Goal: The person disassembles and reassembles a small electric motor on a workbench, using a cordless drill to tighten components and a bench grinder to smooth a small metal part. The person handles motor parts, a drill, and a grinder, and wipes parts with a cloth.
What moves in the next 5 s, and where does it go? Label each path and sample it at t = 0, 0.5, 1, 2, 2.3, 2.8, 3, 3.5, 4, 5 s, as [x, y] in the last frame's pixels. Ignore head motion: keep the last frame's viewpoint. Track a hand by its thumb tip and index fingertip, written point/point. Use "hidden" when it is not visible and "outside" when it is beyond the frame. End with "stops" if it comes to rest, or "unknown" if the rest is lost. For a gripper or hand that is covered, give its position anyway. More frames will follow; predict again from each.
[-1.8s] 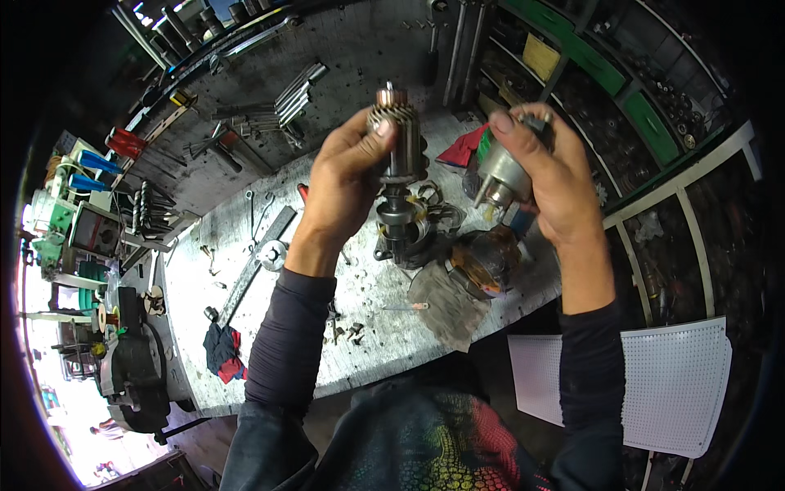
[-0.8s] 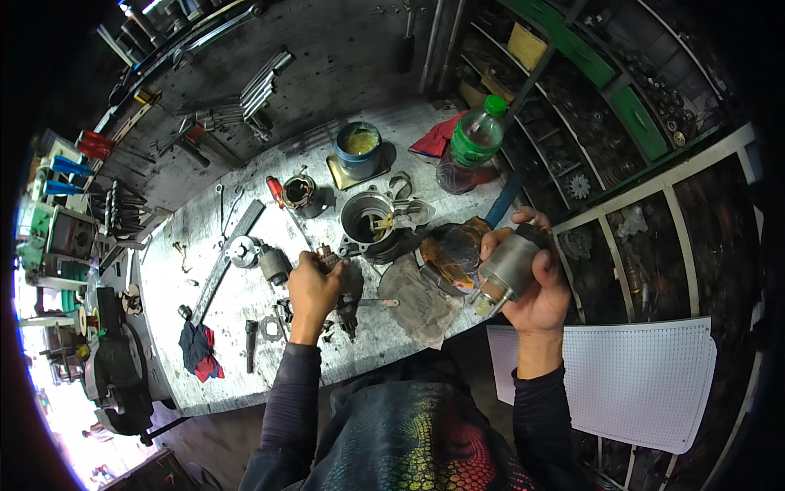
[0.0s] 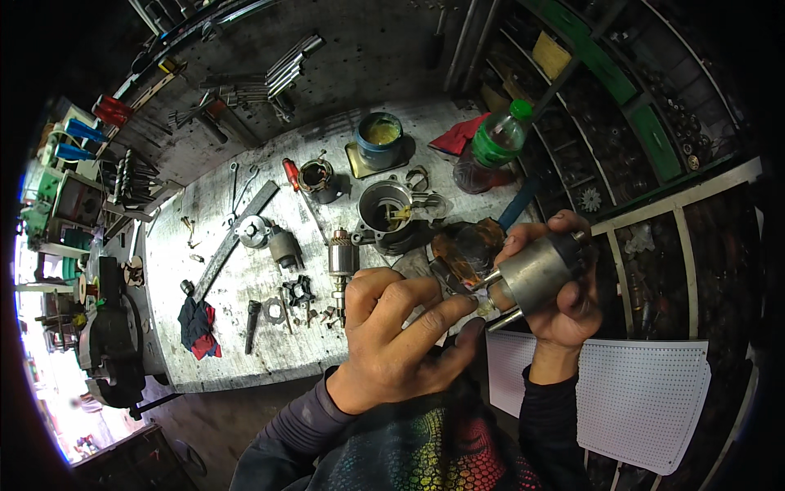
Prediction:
cylindrical metal starter solenoid: [537, 274] [537, 270] [548, 269] [547, 293] [546, 286] [538, 284] [535, 286] [543, 291] [565, 314] [564, 341]
left hand: [457, 325]/[467, 307] [460, 315]/[466, 298] [468, 319]/[465, 291] [485, 325]/[492, 317] [487, 321]/[490, 308] [487, 299]/[507, 311] [493, 297]/[510, 310] [507, 320]/[506, 291] [518, 335]/[526, 314] [508, 351]/[527, 325]
right hand: [573, 298]/[547, 208] [572, 305]/[547, 204] [592, 305]/[559, 201] [578, 331]/[570, 225] [576, 324]/[565, 218] [568, 327]/[562, 220] [565, 331]/[560, 223] [568, 340]/[573, 240] [583, 380]/[611, 286] [558, 409]/[613, 335]

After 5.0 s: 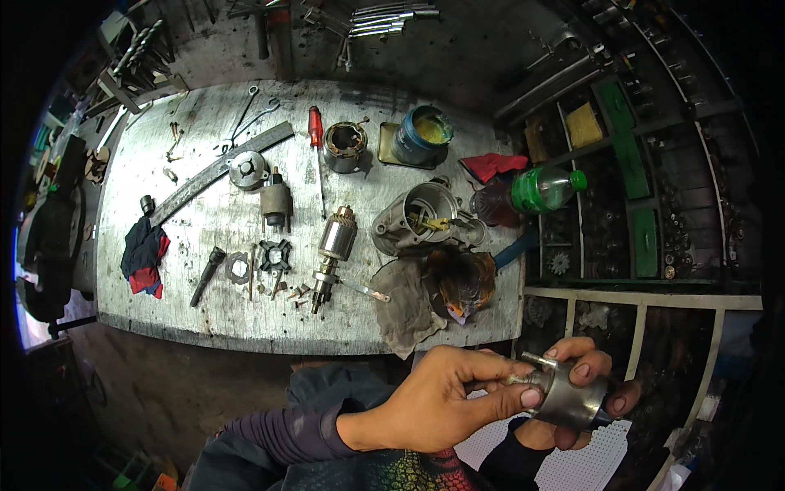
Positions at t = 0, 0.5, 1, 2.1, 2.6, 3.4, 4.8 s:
motor armature with copper commutator: [336, 242] [336, 242] [336, 242] [342, 238] [327, 231] [564, 168] [442, 198]
cylindrical metal starter solenoid: [573, 396] [563, 386] [434, 299] [416, 296] stops
left hand: [532, 397]/[542, 376] [515, 402]/[526, 367] [301, 265]/[376, 285] [350, 245]/[325, 193] [348, 237]/[315, 168] [578, 225]/outside [440, 243]/[433, 127]
right hand: [555, 451]/[613, 400] [552, 446]/[601, 383] [424, 285]/[433, 270] [423, 211]/[423, 206] [468, 224]/[479, 199] [530, 253]/[541, 208] [459, 230]/[466, 209]

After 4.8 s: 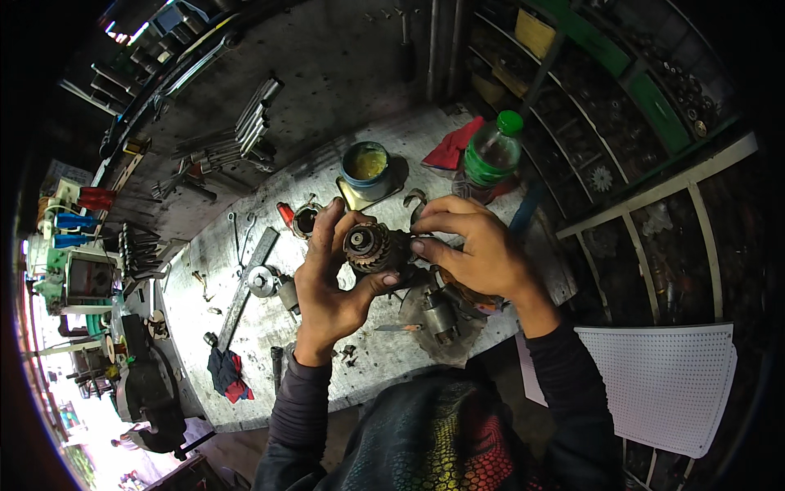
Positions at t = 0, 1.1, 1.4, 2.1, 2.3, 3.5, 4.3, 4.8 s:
motor armature with copper commutator: [373, 248] [371, 252] [374, 254] [374, 254] [374, 254] [374, 254] [390, 245] [389, 247]
cylindrical metal starter solenoid: [439, 315] [439, 315] [439, 315] [439, 315] [439, 315] [475, 312] [484, 235] [456, 235]
cast metal starter drive housing: [402, 270] [402, 270] [402, 270] [402, 270] [402, 270] [402, 270] [420, 269] [413, 273]
left hand: [400, 282]/[327, 197] [394, 284]/[355, 197] [390, 294]/[300, 207] [413, 316]/[438, 300] [418, 330]/[409, 305] [405, 358]/[381, 317] [433, 300]/[349, 199] [430, 294]/[352, 202]
right hand: [421, 253]/[419, 229] [417, 256]/[417, 237] [426, 247]/[425, 218] [482, 281]/[482, 274] [493, 306]/[491, 295] [460, 339]/[473, 278] [498, 246]/[512, 190] [463, 248]/[483, 193]

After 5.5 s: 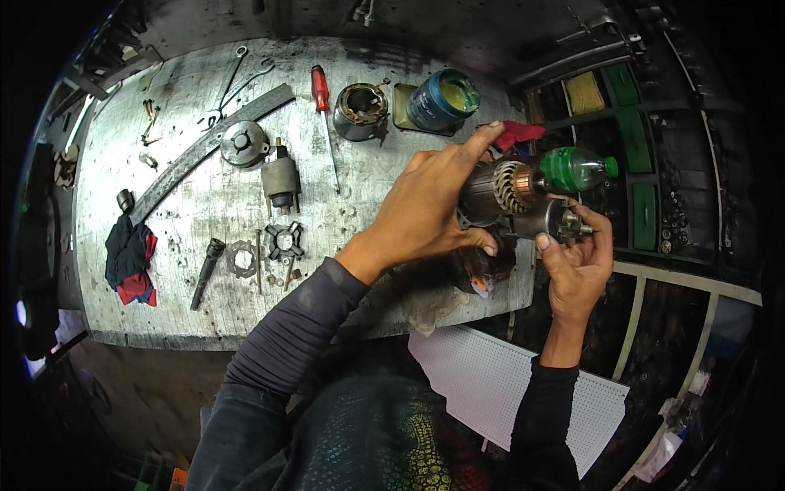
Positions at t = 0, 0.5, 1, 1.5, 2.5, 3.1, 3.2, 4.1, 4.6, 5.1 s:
motor armature with copper commutator: [495, 191] [482, 194] hidden hidden [519, 194] [521, 193] [516, 195] [542, 206] [538, 209] [532, 207]
cylindrical metal starter solenoid: [543, 221] [552, 217] hidden hidden hidden hidden hidden [556, 234] [538, 226] [543, 230]
cast metal starter drive housing: [476, 225] [454, 217] hidden hidden [438, 203] [436, 202] [433, 203] hidden hidden hidden
left hand: [494, 255]/[494, 125] [483, 259]/[477, 132] [541, 239]/[599, 198] [542, 217]/[578, 183] [588, 254]/[594, 212] [590, 247]/[595, 210] [590, 240]/[594, 207] [527, 217]/[576, 171] [519, 225]/[558, 171] [508, 231]/[552, 183]
right hand: [540, 237]/[571, 203] [515, 242]/[552, 202] [502, 234]/[526, 199] [461, 259]/[467, 255] [310, 290]/[309, 279] [297, 265]/[303, 254] [297, 265]/[302, 255] [453, 221]/[458, 211] [471, 227]/[469, 218] [433, 217]/[430, 207]

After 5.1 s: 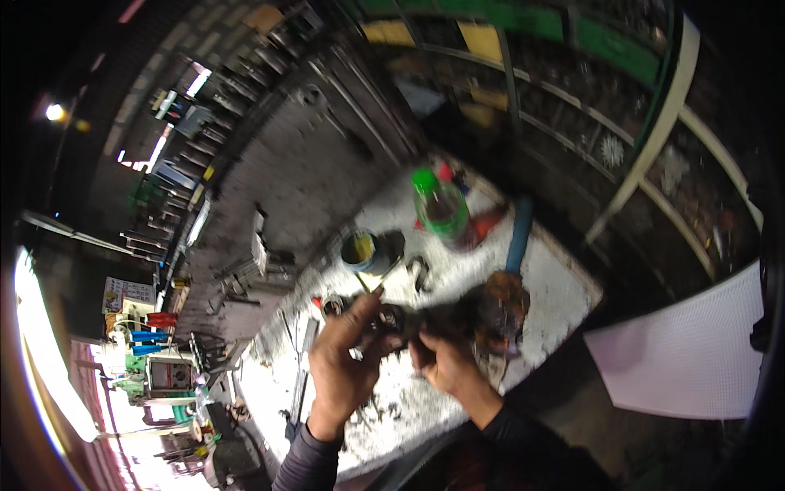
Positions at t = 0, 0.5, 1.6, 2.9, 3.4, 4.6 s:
motor armature with copper commutator: [374, 325] hidden hidden [406, 295] [392, 306] [359, 323]
cast metal starter drive housing: hidden hidden [380, 344] [407, 330] [390, 341] [389, 299]
left hand: [395, 340]/[375, 293] [402, 338]/[389, 289] [432, 307]/[407, 260] [454, 258]/[444, 252] [431, 291]/[414, 269] [402, 359]/[372, 324]
right hand: [420, 331]/[415, 326] [434, 324]/[425, 328] [485, 295]/[464, 324] [399, 388]/[397, 384] [406, 402]/[404, 393] [408, 314]/[401, 310]

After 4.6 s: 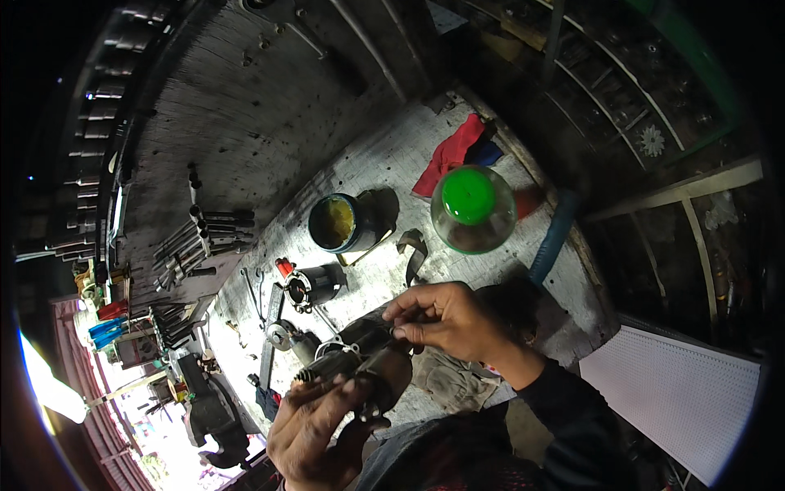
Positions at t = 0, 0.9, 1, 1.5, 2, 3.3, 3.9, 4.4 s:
cylindrical metal starter solenoid: [383, 374] [382, 394] [383, 393] [383, 378] [383, 380] [385, 376] [385, 388] [383, 376]
cast metal starter drive housing: [372, 335] [375, 328] [376, 328] [373, 317] [372, 319] [373, 319] [374, 324] [373, 313]
left hand: [384, 417]/[347, 386] [353, 442]/[333, 411] [348, 452]/[332, 412] [387, 431]/[354, 392] [387, 432]/[365, 399] [379, 427]/[357, 393] [365, 436]/[349, 408] [379, 433]/[352, 393]
right hand: [395, 334]/[386, 325] [400, 349]/[389, 347] [400, 344]/[387, 345] [397, 339]/[396, 352] [390, 337]/[402, 350] [398, 325]/[402, 351] [403, 339]/[392, 343] [399, 341]/[396, 347]

